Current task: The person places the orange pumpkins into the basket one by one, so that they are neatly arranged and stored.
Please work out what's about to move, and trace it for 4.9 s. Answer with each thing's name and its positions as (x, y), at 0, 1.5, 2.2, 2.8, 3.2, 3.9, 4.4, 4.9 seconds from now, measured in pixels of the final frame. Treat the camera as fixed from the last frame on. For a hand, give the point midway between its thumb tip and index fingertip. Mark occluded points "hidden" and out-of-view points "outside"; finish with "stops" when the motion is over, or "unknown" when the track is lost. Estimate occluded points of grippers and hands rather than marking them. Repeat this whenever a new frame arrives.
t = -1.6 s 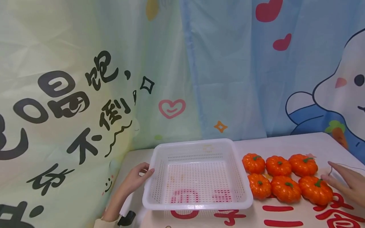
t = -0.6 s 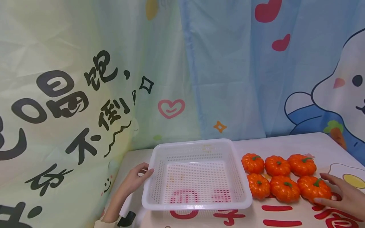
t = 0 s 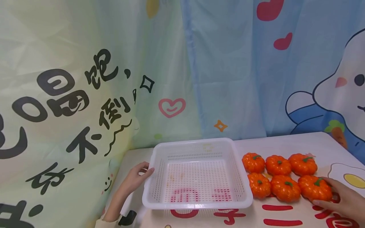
small orange pumpkin: (315, 189) (320, 180) (311, 172) (299, 167) (290, 165) (263, 158) (245, 155) (229, 151)
right hand: (317, 189) (321, 179) (313, 171) (302, 167) (292, 164) (267, 156) (249, 153) (234, 150)

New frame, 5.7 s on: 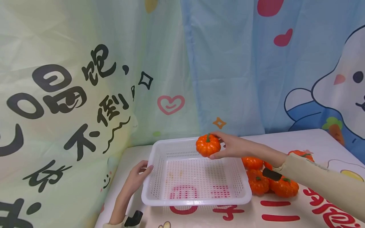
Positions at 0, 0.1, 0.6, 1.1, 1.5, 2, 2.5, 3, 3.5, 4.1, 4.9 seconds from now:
small orange pumpkin: (208, 145) (206, 146) (194, 155) (187, 158) (184, 160) (180, 162) (177, 165) (174, 166) stops
right hand: (213, 144) (211, 145) (198, 155) (192, 158) (188, 159) (185, 162) (182, 165) (180, 165) (179, 164) (182, 162) (193, 162)

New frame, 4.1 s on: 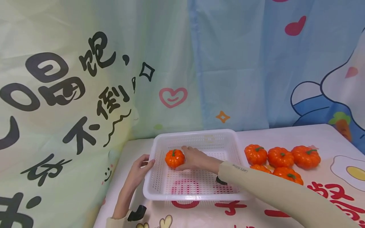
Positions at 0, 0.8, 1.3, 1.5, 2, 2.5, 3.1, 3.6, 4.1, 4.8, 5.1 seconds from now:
right hand: (184, 157) (195, 157) (201, 158) (203, 158) (208, 157) (215, 152) (231, 142) (251, 137) (270, 135) (297, 128) (306, 129)

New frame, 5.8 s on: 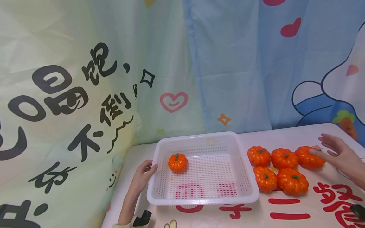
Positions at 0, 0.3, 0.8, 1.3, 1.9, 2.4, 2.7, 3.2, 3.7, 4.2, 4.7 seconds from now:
small orange pumpkin: (310, 158) (310, 158) (310, 158) (310, 157) (310, 157) (310, 157) (312, 155) (313, 150) (309, 146) (304, 143) (295, 142)
right hand: (318, 141) (317, 146) (314, 152) (313, 153) (312, 154) (314, 154) (316, 153) (317, 148) (314, 144) (308, 142) (299, 140)

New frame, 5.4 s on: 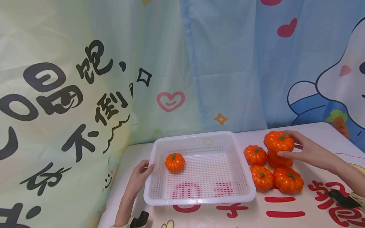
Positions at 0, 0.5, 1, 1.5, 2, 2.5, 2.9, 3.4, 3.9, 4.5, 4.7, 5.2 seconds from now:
small orange pumpkin: (279, 142) (267, 145) (256, 145) (242, 144) (230, 147) (215, 152) (206, 155) (197, 160) (189, 164) (184, 174) (183, 177) (179, 183)
right hand: (282, 141) (270, 143) (258, 144) (246, 143) (233, 146) (218, 153) (210, 155) (200, 160) (193, 164) (187, 175) (186, 178) (183, 183)

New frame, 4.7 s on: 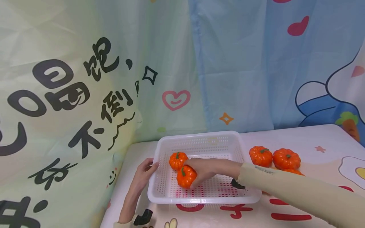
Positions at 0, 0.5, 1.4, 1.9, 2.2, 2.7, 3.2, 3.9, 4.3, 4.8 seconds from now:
small orange pumpkin: (187, 177) (183, 182) (176, 186) stops
right hand: (190, 177) (187, 182) (181, 184) (180, 184) (180, 184) (181, 183) (187, 180) (197, 175) (201, 175) (207, 171)

